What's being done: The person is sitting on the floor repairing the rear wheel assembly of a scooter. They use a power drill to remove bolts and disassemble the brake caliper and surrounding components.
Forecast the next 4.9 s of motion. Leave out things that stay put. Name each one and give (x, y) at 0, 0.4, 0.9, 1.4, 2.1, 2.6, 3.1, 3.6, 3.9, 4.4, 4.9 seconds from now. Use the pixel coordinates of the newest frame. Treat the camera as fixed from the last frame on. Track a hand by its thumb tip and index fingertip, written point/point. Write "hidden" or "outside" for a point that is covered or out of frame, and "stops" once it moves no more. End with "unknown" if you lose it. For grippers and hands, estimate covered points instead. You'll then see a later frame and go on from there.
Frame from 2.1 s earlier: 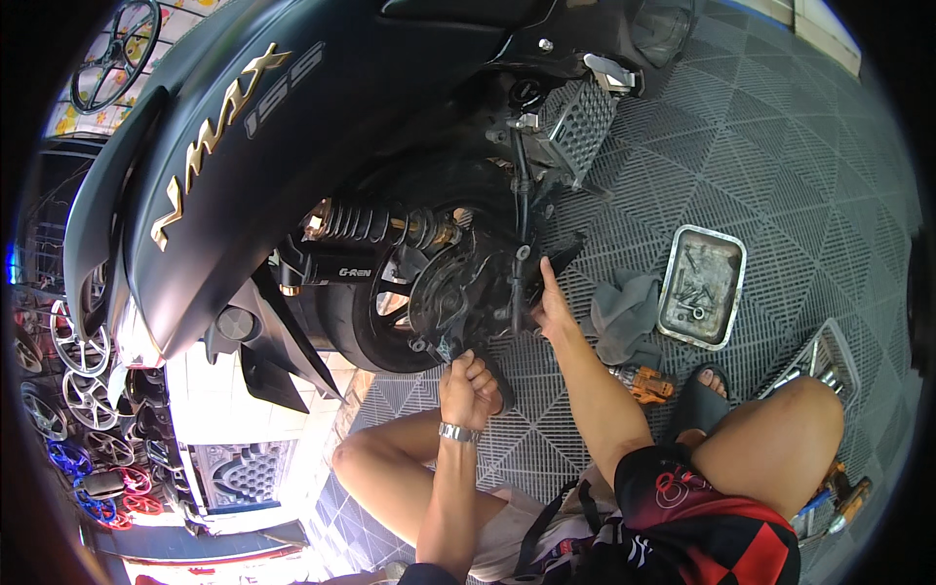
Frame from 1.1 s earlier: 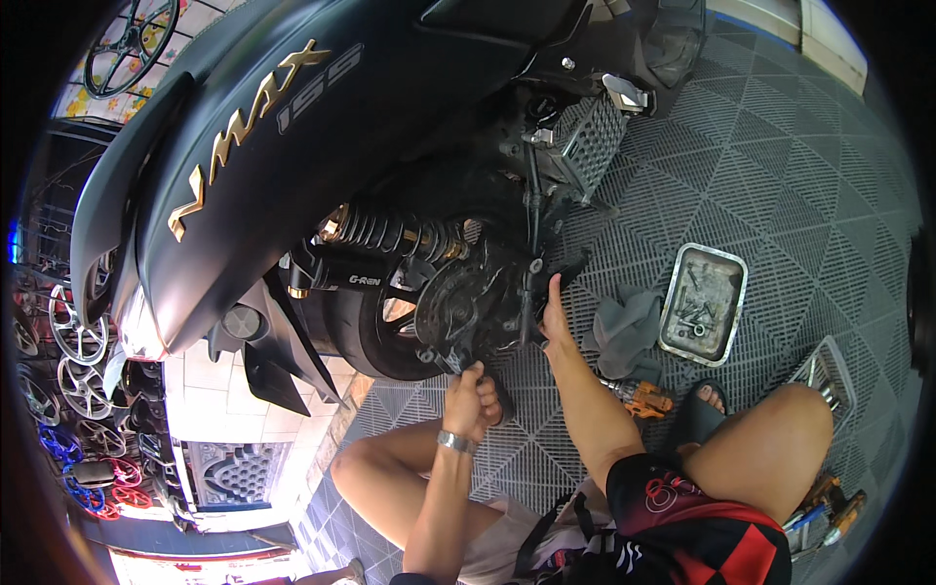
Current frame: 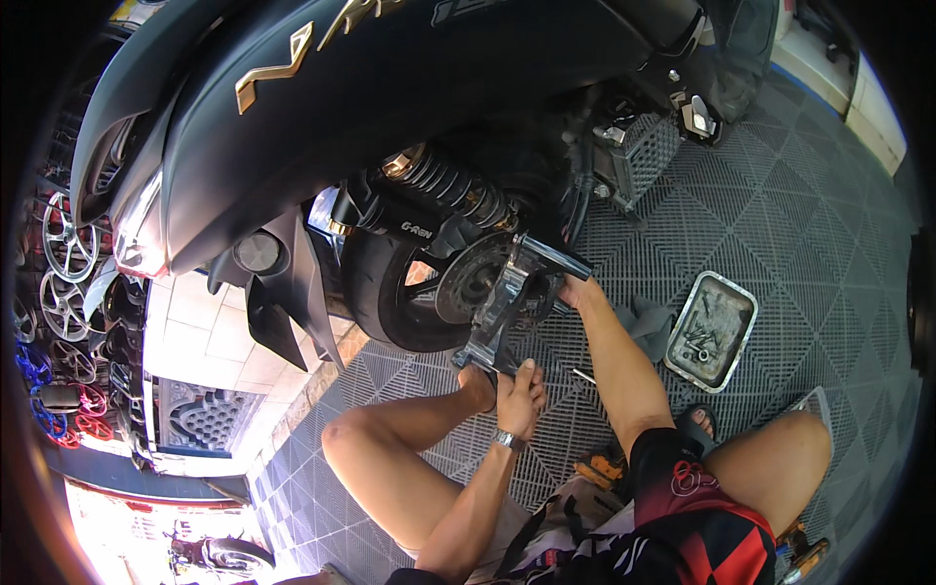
black metal swingarm bracket: (512, 303) (495, 312) (503, 303) (495, 302) (493, 319) (488, 314) (485, 320) (477, 313) (476, 313) (479, 312) (521, 324)
left hand: (522, 367)/(519, 379) (510, 368)/(502, 376) (513, 364)/(502, 357) (537, 342)/(507, 328) (497, 369)/(501, 360) (491, 363)/(492, 383) (496, 372)/(494, 394) (471, 364)/(464, 380) (470, 364)/(461, 380) (477, 367)/(467, 384) (506, 377)/(508, 393)
right hand: (549, 245)/(530, 249) (541, 256)/(524, 259) (547, 252)/(529, 249) (532, 247)/(518, 251) (536, 270)/(534, 272) (533, 272)/(534, 279) (535, 270)/(532, 287) (533, 276)/(527, 286) (532, 276)/(525, 284) (536, 268)/(526, 282) (551, 281)/(531, 284)

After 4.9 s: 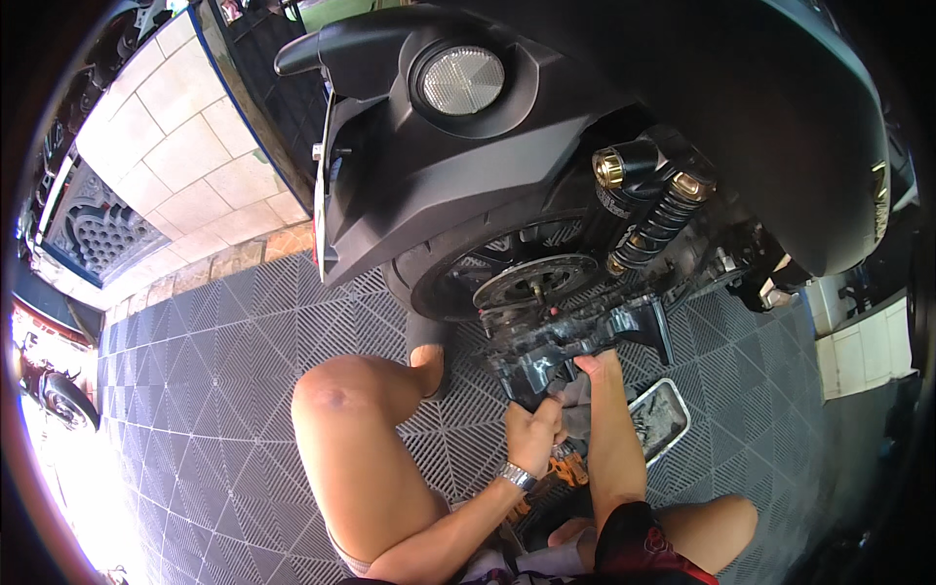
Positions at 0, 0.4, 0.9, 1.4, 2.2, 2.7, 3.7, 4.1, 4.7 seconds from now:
black metal swingarm bracket: (570, 344) (536, 351) (505, 361) (470, 426) (485, 451) (472, 444) (493, 449) stops
brake caliper with hose: hidden hidden (523, 311) (543, 314) (507, 316) stops
left hand: (557, 392)/(553, 410) (526, 412)/(519, 425) (489, 445)/(476, 454) (421, 474)/(406, 490) (459, 446)/(439, 450) (471, 453)/(434, 443) (495, 435)/(481, 413) (457, 419)/(445, 394) (490, 429)/(476, 404)
right hand: (589, 315)/(569, 304) (554, 330)/(543, 321) (580, 332)/(557, 327) (582, 324)/(549, 320) (572, 380)/(552, 383) (565, 380)/(552, 380) (513, 448)/(526, 434) (516, 453)/(527, 441) (632, 318)/(623, 314)

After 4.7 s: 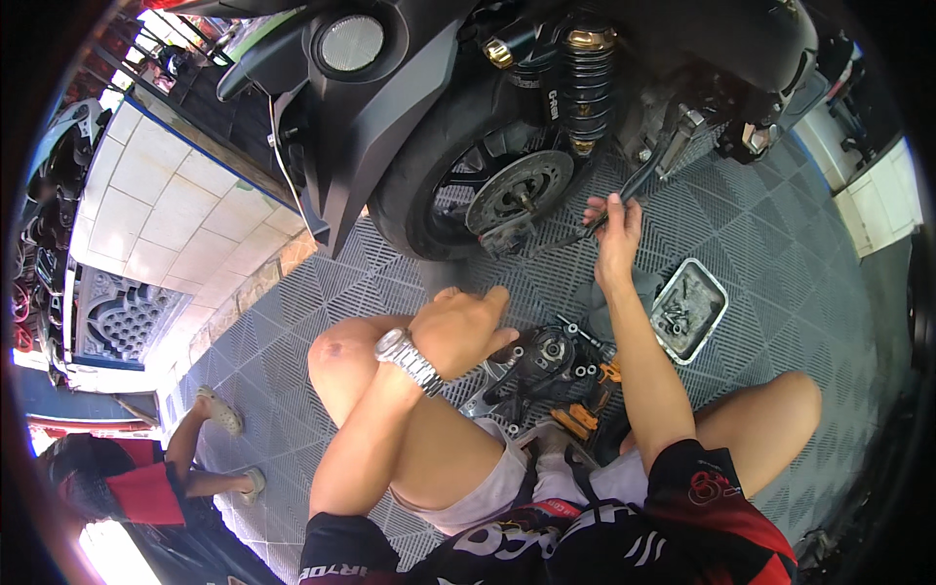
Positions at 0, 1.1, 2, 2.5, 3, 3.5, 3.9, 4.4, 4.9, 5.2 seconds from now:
brake caliper with hose: (507, 237) (510, 236) (482, 235) (484, 234) (480, 232) (482, 233) (482, 231) (483, 227) (476, 216) (476, 206)
left hand: (509, 333)/(489, 314) (525, 231)/(505, 232) (497, 233)/(460, 239) (502, 236)/(469, 239) (497, 237)/(464, 240) (494, 246)/(465, 239) (475, 244)/(482, 231) (476, 222)/(483, 231) (466, 207)/(465, 222) (474, 195)/(464, 213)
right hand: (622, 198)/(614, 198) (652, 201)/(642, 210) (608, 196)/(606, 201) (600, 199)/(585, 212) (597, 200)/(579, 211) (509, 230)/(520, 217) (481, 238)/(500, 223) (483, 231)/(506, 220) (491, 202)/(495, 214) (481, 219)/(500, 218)

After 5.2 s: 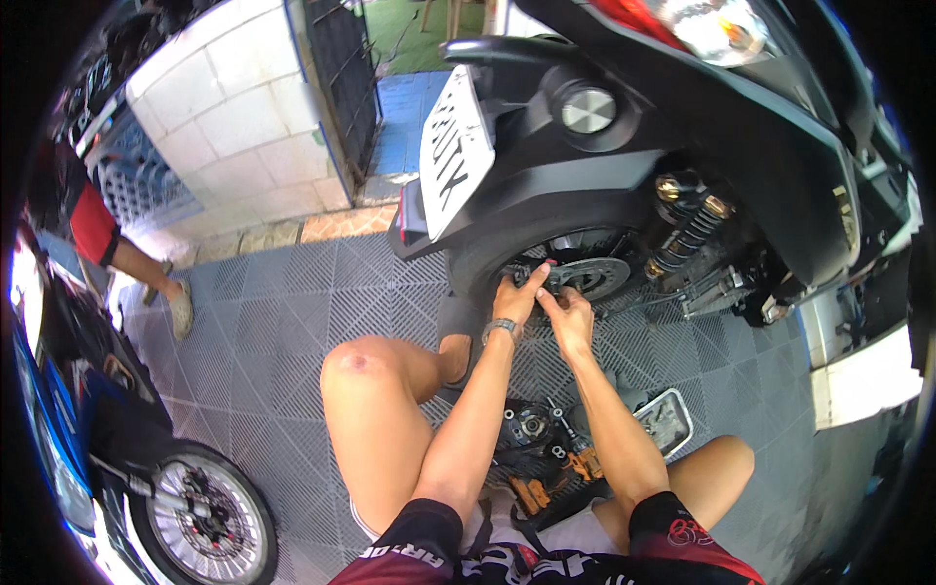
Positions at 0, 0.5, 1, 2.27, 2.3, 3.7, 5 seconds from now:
brake caliper with hose: (538, 278) (545, 284) (556, 282) (536, 259) (540, 279) (539, 303) (532, 280)
left hand: (545, 269)/(520, 278) (532, 264)/(520, 277) (572, 274)/(539, 274) (530, 295)/(521, 259) (525, 295)/(521, 258) (559, 297)/(516, 278) (545, 298)/(497, 277)
right hand: (545, 292)/(555, 297) (537, 290)/(557, 290) (542, 287)/(563, 282) (521, 281)/(544, 265) (524, 288)/(547, 272) (550, 304)/(549, 294) (535, 304)/(537, 294)

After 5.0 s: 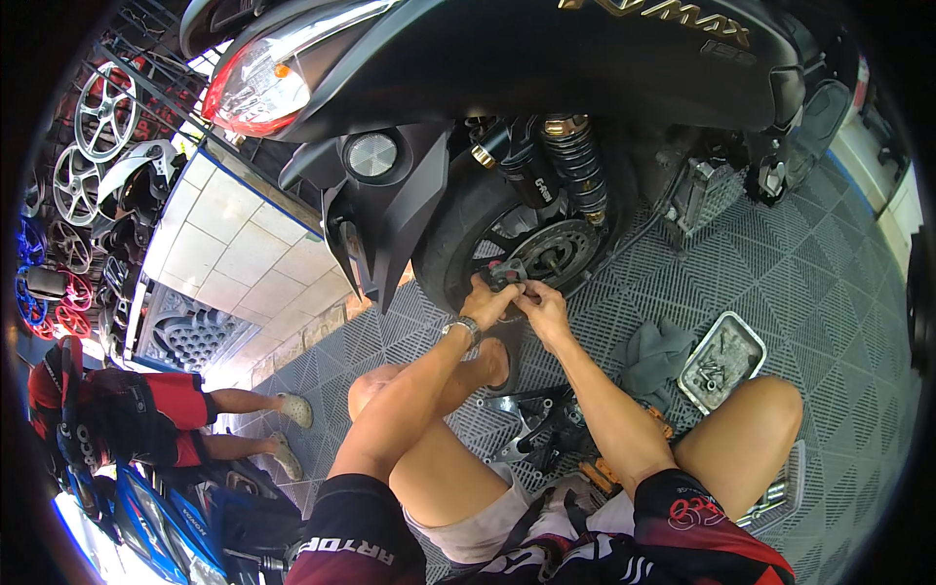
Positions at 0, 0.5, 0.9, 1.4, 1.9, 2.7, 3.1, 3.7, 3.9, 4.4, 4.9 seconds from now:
brake caliper with hose: (506, 276) (506, 275) (502, 275) (510, 252) (540, 241) stops
left hand: (520, 288)/(480, 286) (526, 287)/(477, 282) (523, 287)/(481, 283) (522, 260)/(486, 257) (507, 239)/(513, 241) (496, 243)/(492, 235) (486, 247)/(482, 233) (496, 250)/(491, 232) (496, 251)/(493, 232) (490, 269)/(487, 251) (506, 341)/(500, 322)
right hand: (516, 297)/(518, 286) (518, 292)/(522, 283) (517, 293)/(519, 284) (536, 268)/(531, 267) (561, 249)/(553, 252) (571, 243)/(567, 252) (578, 246)/(569, 253) (599, 256)/(590, 259) (609, 256)/(600, 259) (633, 261)/(623, 262) (654, 276)/(646, 276)

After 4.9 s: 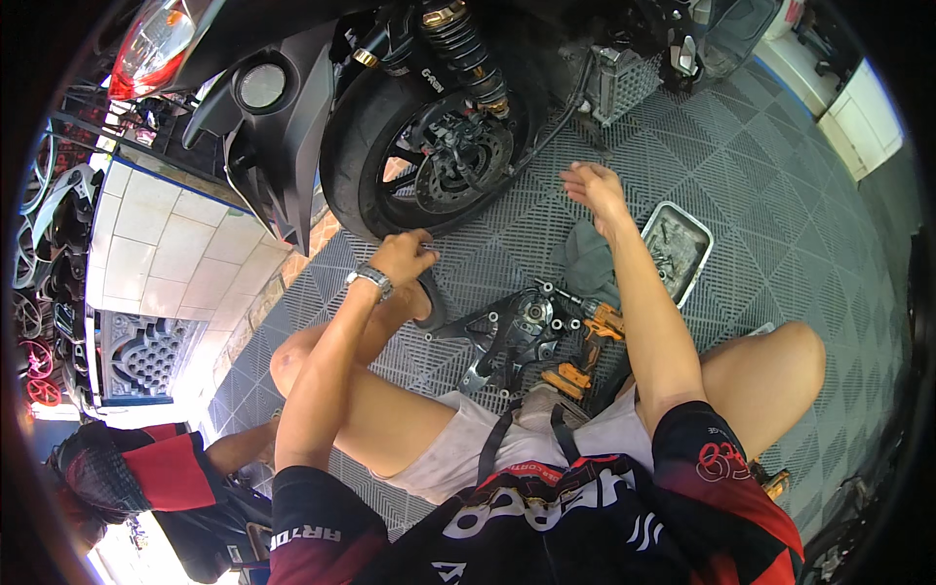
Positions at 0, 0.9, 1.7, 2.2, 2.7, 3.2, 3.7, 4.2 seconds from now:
black metal swingarm bracket: (512, 331) (516, 326) (515, 327) (523, 327) (527, 331) (552, 324) (555, 330) (557, 331)
orange cordless impact driver: (591, 345) (596, 337) (595, 340) (639, 313) (659, 311) (682, 324) (653, 332) (625, 321)
left hand: (434, 255)/(427, 239) (507, 325)/(491, 311) (507, 321)/(491, 319) (509, 321)/(500, 317) (505, 320)/(503, 318) (544, 315)/(535, 304) (560, 309)/(551, 295) (588, 281)/(595, 298)
right hand: (576, 164)/(569, 168) (588, 341)/(599, 350) (588, 330)/(593, 338) (625, 306)/(637, 322) (639, 316)/(667, 323) (664, 338)/(686, 341) (642, 347)/(663, 320) (619, 338)/(638, 316)

